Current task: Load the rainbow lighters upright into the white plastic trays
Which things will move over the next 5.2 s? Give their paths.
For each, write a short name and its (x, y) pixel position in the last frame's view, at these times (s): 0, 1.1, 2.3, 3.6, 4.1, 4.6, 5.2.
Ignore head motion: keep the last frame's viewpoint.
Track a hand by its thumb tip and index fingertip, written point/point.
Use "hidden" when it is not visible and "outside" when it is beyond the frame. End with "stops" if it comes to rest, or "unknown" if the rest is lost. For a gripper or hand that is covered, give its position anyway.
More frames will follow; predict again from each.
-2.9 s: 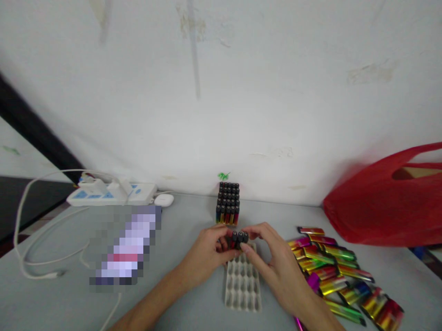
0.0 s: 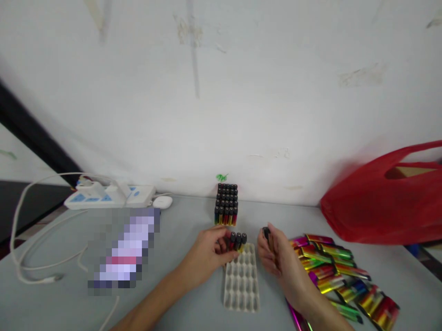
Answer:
yellow rainbow lighter with dark top: (267, 234) (267, 235) (262, 240) (264, 240) (264, 238) (253, 237) (249, 240)
right hand: (263, 222)/(266, 249) (265, 223)/(267, 249) (256, 231)/(264, 256) (258, 235)/(268, 255) (263, 222)/(253, 230) (252, 230)/(248, 229) (247, 237)/(243, 236)

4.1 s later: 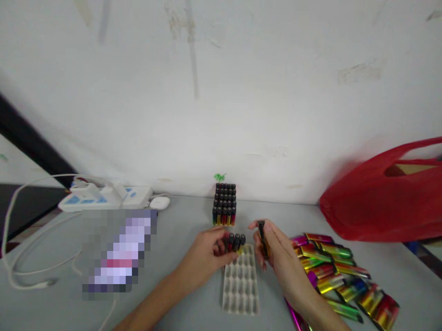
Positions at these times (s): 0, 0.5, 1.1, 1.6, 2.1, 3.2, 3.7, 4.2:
yellow rainbow lighter with dark top: (263, 238) (252, 237) (248, 240) (247, 245) stops
pile of rainbow lighters: (336, 276) (336, 276) (336, 276) (336, 276) (320, 279) (295, 269) (290, 267) (297, 260)
right hand: (262, 222)/(252, 230) (251, 231)/(246, 229) (245, 238)/(242, 237) (245, 246)/(241, 238) (326, 264)/(322, 236) (291, 234)/(288, 215) (284, 282)/(278, 238) (277, 300)/(266, 257)

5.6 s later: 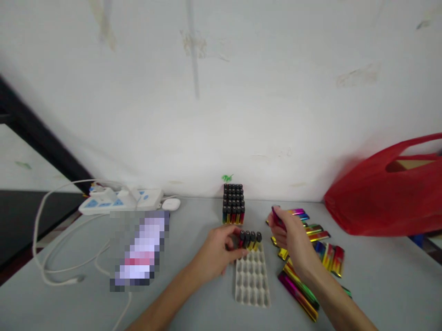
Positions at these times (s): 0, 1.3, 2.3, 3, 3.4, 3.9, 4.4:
red rainbow lighter: (278, 218) (271, 234) (269, 242) (267, 243) (272, 237) (264, 232) (257, 237)
right hand: (270, 206)/(270, 227) (272, 217)/(266, 243) (264, 228)/(270, 256) (261, 234)/(268, 258) (272, 220)/(264, 242) (268, 221)/(260, 227) (257, 233)/(251, 231)

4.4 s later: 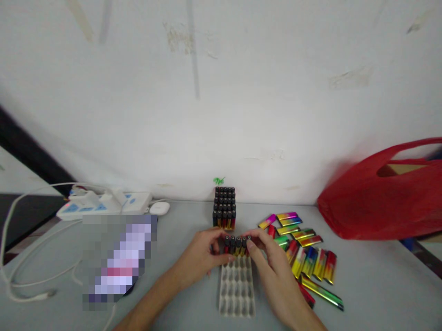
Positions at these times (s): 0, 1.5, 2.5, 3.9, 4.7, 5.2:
purple and gold rainbow lighter: (267, 222) (247, 232) (271, 234) (265, 245) (268, 243) (246, 262)
left hand: (233, 260)/(232, 246) (235, 261)/(232, 246) (236, 262)/(233, 246) (235, 261)/(232, 247) (238, 264)/(234, 243) (235, 284)/(239, 242)
right hand: (248, 240)/(243, 238) (259, 242)/(246, 238) (267, 221)/(267, 241) (261, 230)/(269, 258) (265, 225)/(265, 254) (244, 256)/(239, 252)

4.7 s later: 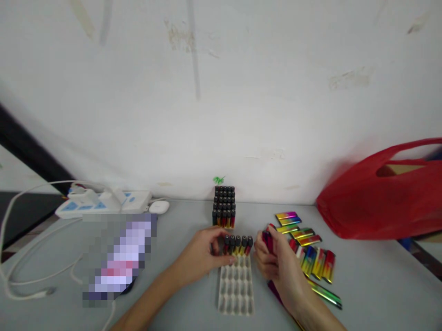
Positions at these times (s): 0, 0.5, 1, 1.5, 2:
purple and gold rainbow lighter: (268, 242) (246, 260) (237, 257) (230, 260) (226, 256)
left hand: (237, 262)/(234, 242) (235, 282)/(239, 241) (236, 279)/(239, 246) (236, 280)/(239, 247) (232, 278)/(238, 245)
right hand: (265, 224)/(265, 253) (244, 255)/(239, 251) (234, 264)/(228, 249) (227, 268)/(222, 252) (248, 247)/(242, 240)

